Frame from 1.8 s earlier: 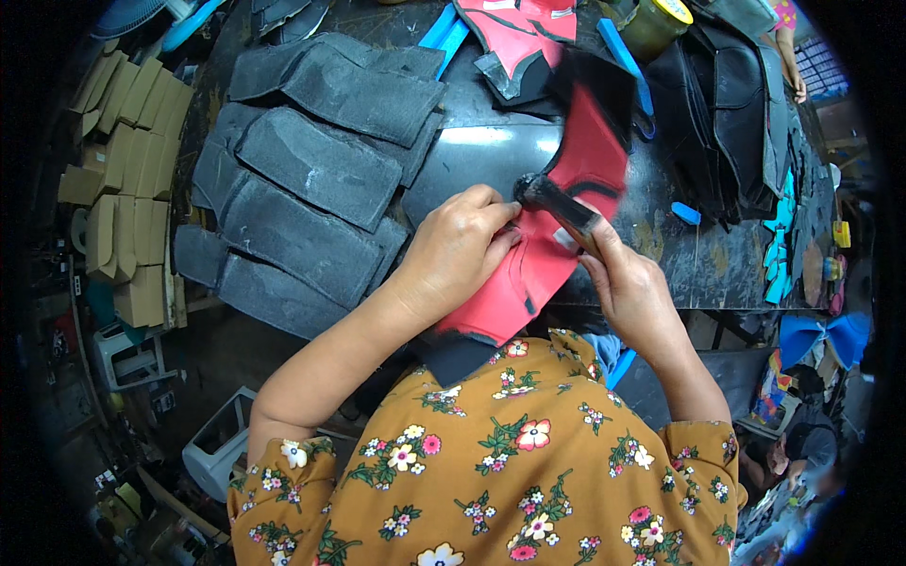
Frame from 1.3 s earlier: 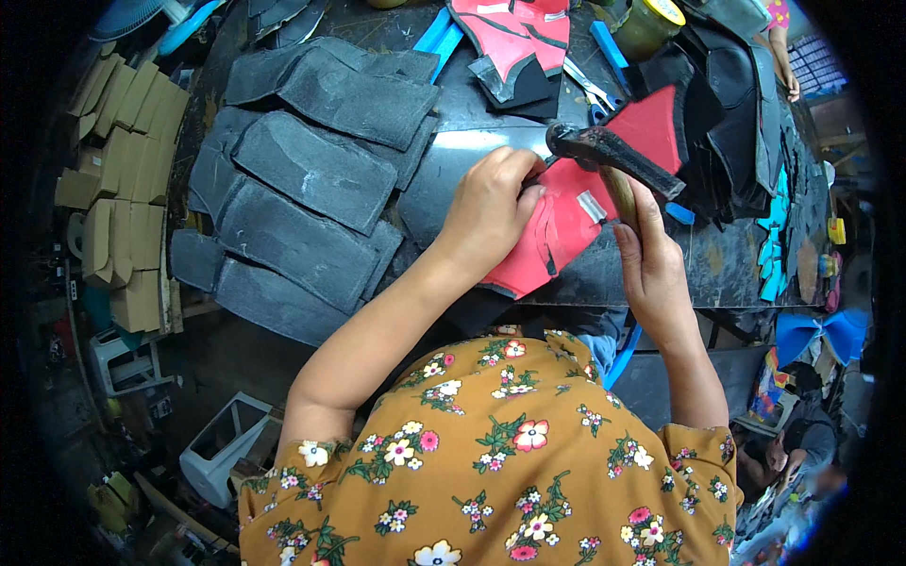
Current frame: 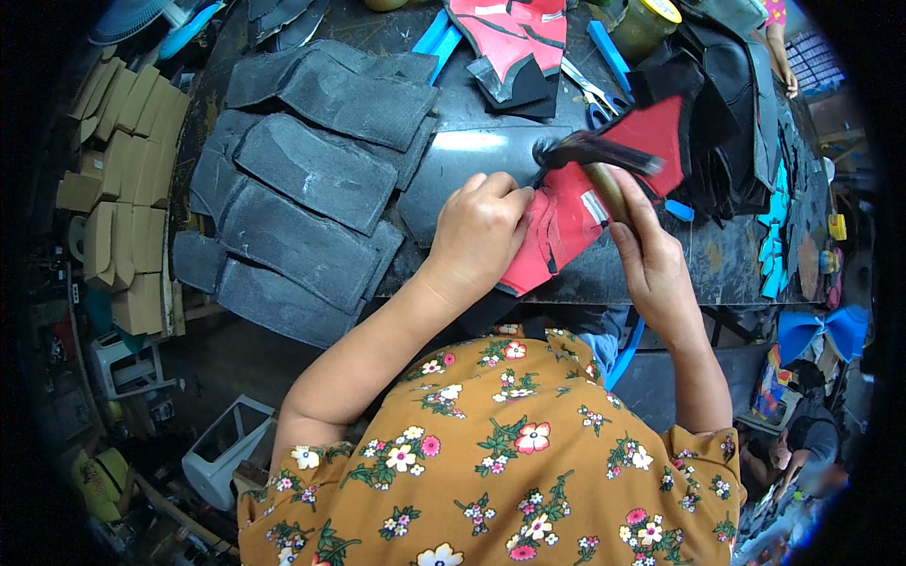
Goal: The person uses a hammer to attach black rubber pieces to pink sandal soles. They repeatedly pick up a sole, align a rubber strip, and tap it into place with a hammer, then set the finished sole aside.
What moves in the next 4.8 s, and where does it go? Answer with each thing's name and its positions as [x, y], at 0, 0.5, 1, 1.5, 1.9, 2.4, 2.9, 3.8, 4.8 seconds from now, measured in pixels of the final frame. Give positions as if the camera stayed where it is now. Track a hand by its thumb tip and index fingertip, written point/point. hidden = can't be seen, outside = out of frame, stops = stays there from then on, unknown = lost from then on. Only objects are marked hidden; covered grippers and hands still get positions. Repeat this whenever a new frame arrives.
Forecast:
claw hammer with wooden handle: [603, 181] [586, 191] [590, 182] [598, 197] [585, 191] [571, 223] [595, 213] [581, 236] [662, 232]
pink and black shoe piece: [580, 205] [583, 187] [585, 178] [584, 177] [586, 174] [584, 177] [583, 180] [586, 178] [618, 80]
left hand: [525, 216]/[527, 196] [528, 212]/[530, 194] [525, 215]/[521, 189] [528, 217]/[527, 195] [518, 229]/[514, 209] [512, 233]/[506, 213] [500, 239]/[501, 223] [499, 240]/[483, 226] [576, 133]/[581, 91]
right hand: [606, 229]/[611, 174] [599, 234]/[600, 184] [600, 221]/[603, 166] [595, 237]/[601, 185] [597, 236]/[602, 182] [583, 261]/[587, 210] [592, 255]/[596, 204] [572, 271]/[568, 218] [672, 235]/[693, 194]

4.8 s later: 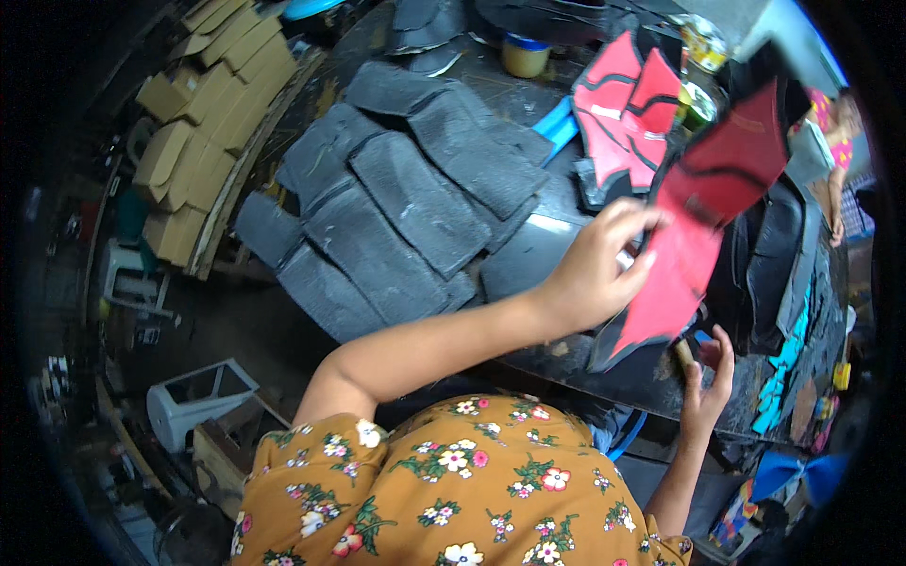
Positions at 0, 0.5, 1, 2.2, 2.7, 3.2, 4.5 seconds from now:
pink and black shoe piece: [694, 219] [635, 116] stops
pink and black shoe piece: [365, 250] [365, 250] [363, 229] [370, 221] [329, 205] [165, 144] [539, 354]
left hand: [648, 256]/[663, 222] [495, 172]/[502, 145] [411, 246]/[398, 225] [391, 143]/[372, 161] [260, 123]/[294, 155] [108, 122]/[110, 132] [589, 325]/[594, 312]
right hand: [692, 358]/[720, 327] [665, 178]/[687, 143] [411, 298]/[418, 211] [442, 211]/[407, 209] [417, 260]/[410, 239] [440, 236]/[415, 212] [662, 324]/[670, 296]

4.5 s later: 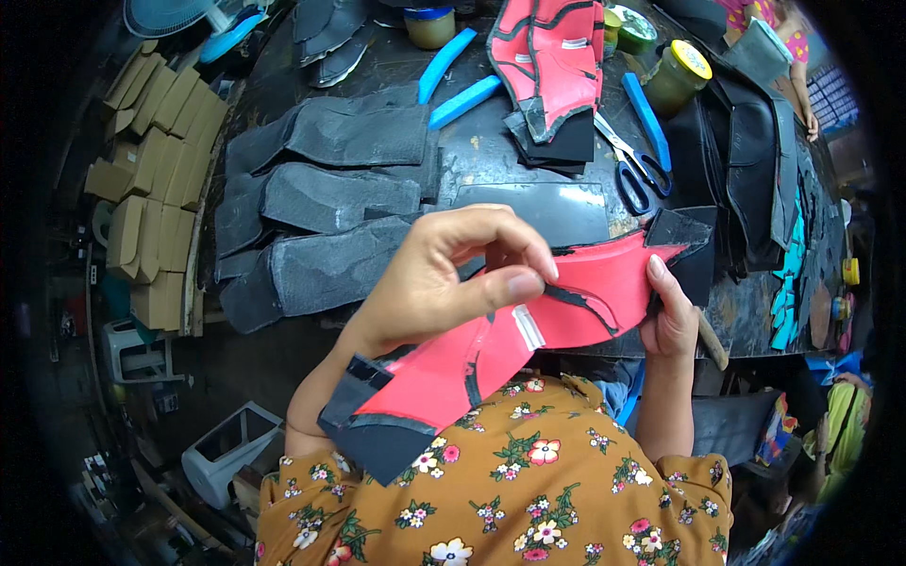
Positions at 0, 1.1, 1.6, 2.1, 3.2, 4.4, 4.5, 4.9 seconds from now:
claw hammer with wooden handle: [702, 325] [702, 325] [702, 325] [702, 325] [674, 285] [639, 219] [622, 228] [614, 234]
pink and black shoe piece: [510, 328] [495, 314] [500, 313] [511, 316] [509, 302] stops
left hand: [540, 294]/[546, 275] outside outside/[554, 562] [601, 543]/[622, 527] [551, 236]/[557, 213] [551, 234]/[562, 219] [549, 236]/[562, 221] [540, 240]/[553, 220]
right hand: [644, 261]/[646, 228] [606, 257]/[603, 228] [604, 248]/[602, 219] [614, 250]/[613, 231] [681, 309]/[695, 294] [627, 262]/[635, 204] [622, 266]/[627, 210] [618, 269]/[628, 228]

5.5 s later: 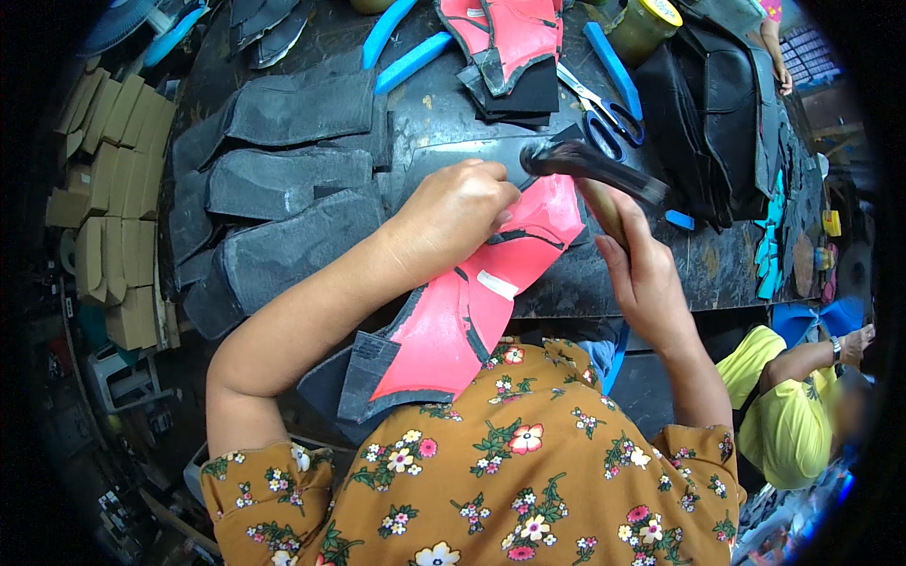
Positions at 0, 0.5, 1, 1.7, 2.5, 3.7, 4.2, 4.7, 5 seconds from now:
claw hammer with wooden handle: [600, 200] [606, 190] [590, 183] [608, 197] [632, 216] [618, 185] [587, 190] [570, 206] [578, 203]
pink and black shoe piece: [478, 277] [507, 250] [505, 256] [507, 256] [528, 245] [529, 238] stops
left hand: [497, 217]/[509, 200] [523, 189]/[524, 169] [509, 203]/[519, 186] [498, 212]/[506, 192] [491, 229]/[502, 188] [508, 204]/[520, 189] [505, 208]/[512, 191] [503, 212]/[504, 198] [494, 219]/[501, 201]
right hand: [593, 240]/[602, 191] [607, 228]/[618, 196] [600, 225]/[603, 177] [595, 235]/[602, 195] [615, 253]/[621, 213] [604, 225]/[610, 173] [592, 228]/[599, 177] [583, 234]/[585, 183] [583, 233]/[589, 184]

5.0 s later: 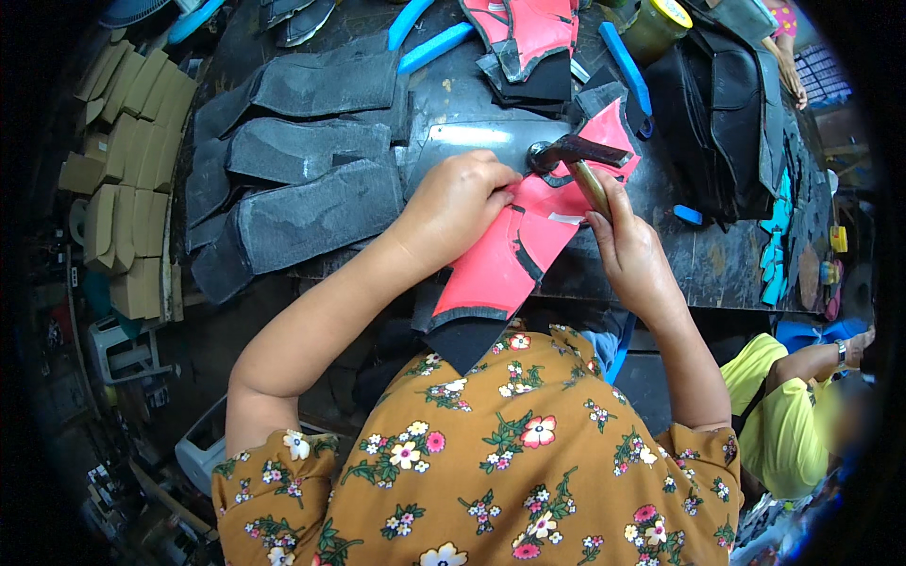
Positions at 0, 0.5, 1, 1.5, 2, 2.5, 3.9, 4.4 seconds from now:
claw hammer with wooden handle: [586, 180] [599, 193] [595, 179] [589, 181] [587, 196] [607, 197] [587, 194] [578, 209]
pink and black shoe piece: [538, 215] [541, 217] [560, 195] [565, 196] [565, 190] [570, 194] [582, 177] [582, 177]
left hand: [506, 196]/[513, 180] [499, 203]/[511, 189] [524, 177]/[525, 160] [520, 200]/[524, 183] [515, 207]/[515, 186] [514, 214]/[521, 194] [518, 215]/[511, 196] [502, 222]/[495, 204]
right hand: [591, 214]/[598, 168] [589, 224]/[594, 169] [600, 212]/[606, 164] [602, 220]/[604, 167] [593, 225]/[597, 177] [594, 232]/[593, 174] [595, 226]/[600, 179] [586, 241]/[591, 195]

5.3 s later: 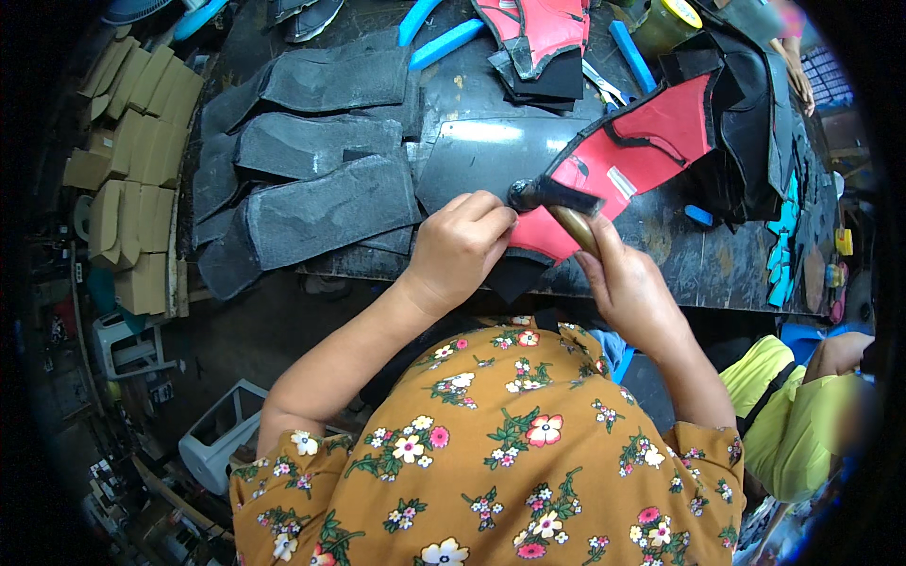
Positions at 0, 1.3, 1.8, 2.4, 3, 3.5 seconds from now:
claw hammer with wooden handle: [571, 222] hidden [675, 244] stops
pink and black shoe piece: [597, 175] [612, 167] outside [531, 2] stops
pink and black shoe piece: [314, 215] [314, 215] [306, 220] [147, 359] [379, 332] [460, 310]
left hand: [505, 226]/[507, 215] [452, 285]/[443, 280] [347, 183]/[336, 142] [47, 381]/[41, 353] [128, 453]/[185, 456] [545, 233]/[543, 209]
right hand: [585, 257]/[587, 208] [641, 161]/[646, 153] outside [373, 235]/[341, 200] [601, 225]/[541, 192] [629, 234]/[641, 197]

